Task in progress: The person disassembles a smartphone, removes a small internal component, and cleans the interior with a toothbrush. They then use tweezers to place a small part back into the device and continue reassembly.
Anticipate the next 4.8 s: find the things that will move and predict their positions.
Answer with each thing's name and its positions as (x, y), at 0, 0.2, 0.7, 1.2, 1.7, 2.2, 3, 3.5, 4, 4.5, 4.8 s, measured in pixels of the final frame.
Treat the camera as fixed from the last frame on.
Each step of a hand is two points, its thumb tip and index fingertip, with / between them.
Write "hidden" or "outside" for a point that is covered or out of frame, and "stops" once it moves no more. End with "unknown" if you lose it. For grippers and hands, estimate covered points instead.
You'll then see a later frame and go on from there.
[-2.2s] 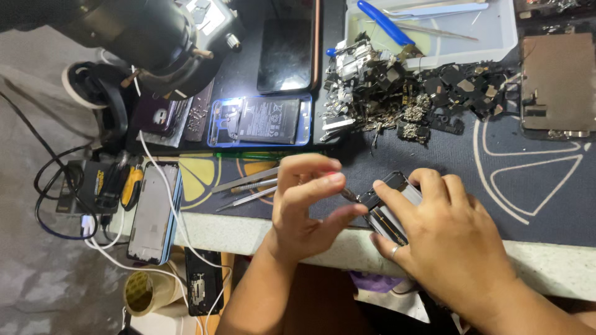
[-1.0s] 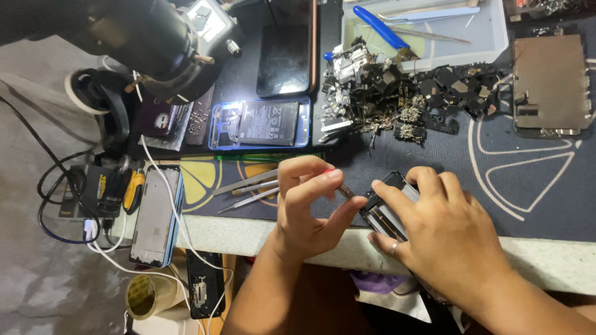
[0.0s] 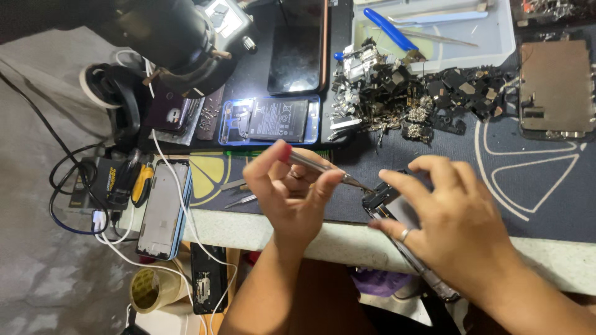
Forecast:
red-capped precision screwdriver: (324, 168) (323, 167) (321, 165) (326, 168) (336, 184) (351, 186) (365, 196) (363, 198) (358, 191) (362, 191) (364, 193)
opened smartphone chassis: (410, 231) (414, 239) (416, 239) (415, 244) (403, 226) (403, 223) stops
small black speaker module: (380, 193) (377, 196) (376, 195) (380, 197) (382, 191) (386, 187) (393, 180) (391, 181) stops
left hand: (336, 174)/(282, 146) (327, 170)/(275, 141) (323, 166)/(273, 137) (332, 172)/(282, 141) (352, 190)/(313, 166) (365, 198)/(336, 175) (366, 202)/(358, 182) (373, 208)/(355, 190) (361, 205)/(347, 188) (365, 202)/(353, 183) (369, 201)/(351, 180)
right hand: (378, 224)/(387, 174) (386, 204)/(388, 182) (385, 198)/(395, 191) (374, 209)/(390, 189) (385, 234)/(387, 182) unknown

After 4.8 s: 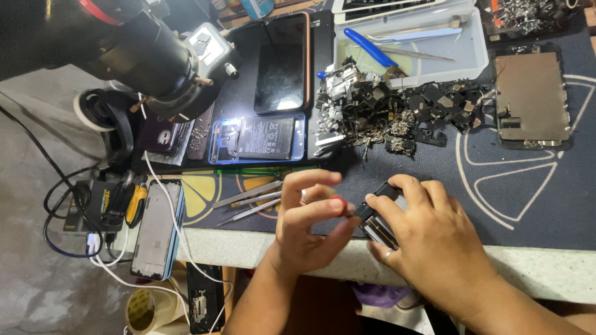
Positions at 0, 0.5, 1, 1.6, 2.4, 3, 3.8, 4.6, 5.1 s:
red-capped precision screwdriver: (346, 210) (339, 202) (337, 198) (312, 186) (318, 185) (304, 206) (290, 207) stops
opened smartphone chassis: (390, 234) (392, 231) (391, 232) (399, 250) (405, 254) (419, 245) stops
small black speaker module: (376, 197) (376, 197) (373, 199) (364, 210) (362, 211) (374, 202) stops
left hand: (354, 217)/(332, 199) (354, 215)/(326, 189) (354, 209)/(320, 179) (316, 190)/(269, 169) (332, 192)/(279, 172) (306, 203)/(283, 198) (329, 227)/(319, 217) (361, 224)/(356, 215) (360, 222)/(355, 215)
right hand: (372, 246)/(373, 198) (372, 246)/(373, 198) (372, 249)/(373, 199) (366, 221)/(366, 205) (375, 215)/(375, 201) (401, 205)/(393, 175) (388, 206)/(380, 184) stops

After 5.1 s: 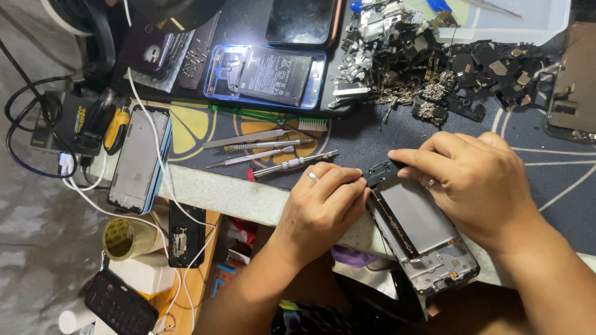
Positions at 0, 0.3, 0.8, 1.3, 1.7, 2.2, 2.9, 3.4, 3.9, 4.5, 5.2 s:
opened smartphone chassis: (420, 226) (414, 229) (415, 230) (414, 233) (407, 227) (399, 214) stops
small black speaker module: (381, 172) (380, 175) (384, 173) (372, 154) (370, 166) (369, 174) (367, 175) (357, 169) (357, 171) (356, 172) (370, 198)
left hand: (365, 192)/(362, 184) (364, 194)/(361, 186) (362, 190)/(361, 177) (343, 173)/(344, 157) (333, 171)/(336, 162) (334, 174)/(336, 163) (338, 185)/(341, 177) (328, 175)/(331, 164) (327, 175)/(332, 165) (327, 182)/(324, 154) (349, 206)/(344, 196)
right hand: (400, 178)/(396, 160) (401, 183)/(398, 161) (401, 175)/(400, 160) (412, 185)/(423, 156) (408, 184)/(413, 159) (386, 199)/(381, 163) (403, 179)/(388, 170) (386, 187)/(373, 160) (382, 189)/(373, 162) (381, 191)/(376, 164) (406, 211)/(383, 188)

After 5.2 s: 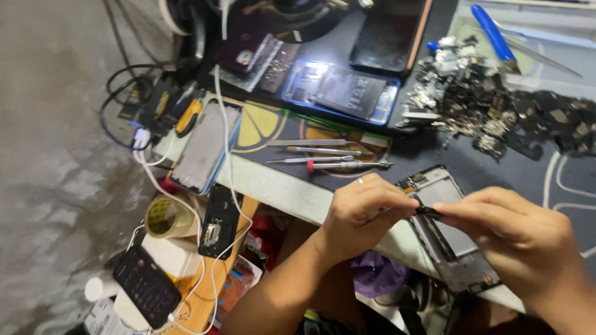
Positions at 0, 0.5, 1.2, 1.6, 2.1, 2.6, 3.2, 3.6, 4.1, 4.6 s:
opened smartphone chassis: (447, 231) (447, 231) (447, 231) (445, 225) (443, 227) (444, 227) (444, 228) (444, 227) (469, 228) (474, 232)
small black speaker module: (426, 211) (293, 77) (351, 92) stops
left hand: (410, 213)/(410, 201) (272, 95)/(274, 84) (370, 149)/(375, 144) (392, 197)/(400, 165) (394, 196)/(400, 160) (391, 193)/(398, 162) (403, 205)/(404, 194) (403, 205)/(404, 193) (404, 219)/(415, 193) (401, 205)/(410, 189)
right hand: (461, 228)/(443, 203) (446, 217)/(455, 207) (460, 204)/(480, 204) (426, 230)/(444, 233) (438, 226)/(446, 230) (445, 225)/(443, 230) (444, 219)/(451, 232) (434, 226)/(442, 222) (465, 270)/(474, 215) (480, 271)/(472, 213)

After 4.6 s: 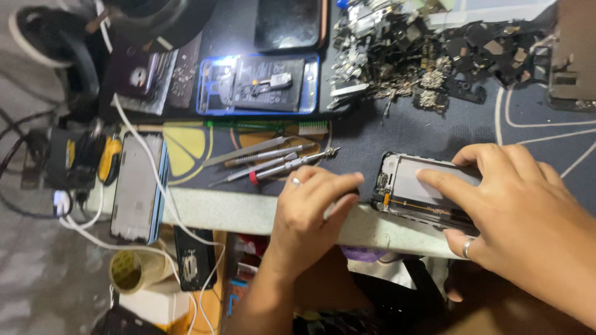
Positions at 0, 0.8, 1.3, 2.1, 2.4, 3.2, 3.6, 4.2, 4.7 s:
left hand: (355, 197)/(358, 180) (353, 209)/(364, 197) stops
right hand: (455, 235)/(432, 177) (444, 232)/(418, 172) (442, 233)/(417, 173) (442, 236)/(418, 175) (445, 237)/(418, 175) (448, 233)/(420, 174) (443, 236)/(416, 173) stops

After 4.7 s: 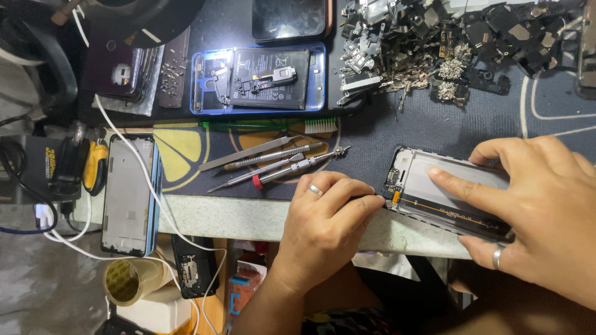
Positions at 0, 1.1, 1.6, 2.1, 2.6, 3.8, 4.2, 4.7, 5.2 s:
opened smartphone chassis: (455, 195) (449, 193) (445, 194) (451, 194) (444, 193) (442, 189) stops
green toothbrush: (269, 126) (269, 126) (269, 126) (269, 126) (269, 126) (281, 127) (287, 148) (345, 229) (348, 226)
left hand: (371, 212)/(379, 201) (364, 221)/(356, 219) (332, 250)/(331, 249) (321, 275)/(322, 272) (318, 244)/(320, 236) (256, 146)/(258, 130) (262, 167)/(263, 162) (318, 254)/(336, 231) (327, 241)/(347, 217)
right hand: (463, 237)/(432, 172) (456, 236)/(438, 173) (455, 237)/(438, 171) (458, 236)/(439, 167) (452, 235)/(433, 166) (455, 232)/(437, 166) (455, 234)/(437, 165) (461, 236)/(413, 191) (471, 234)/(411, 190)

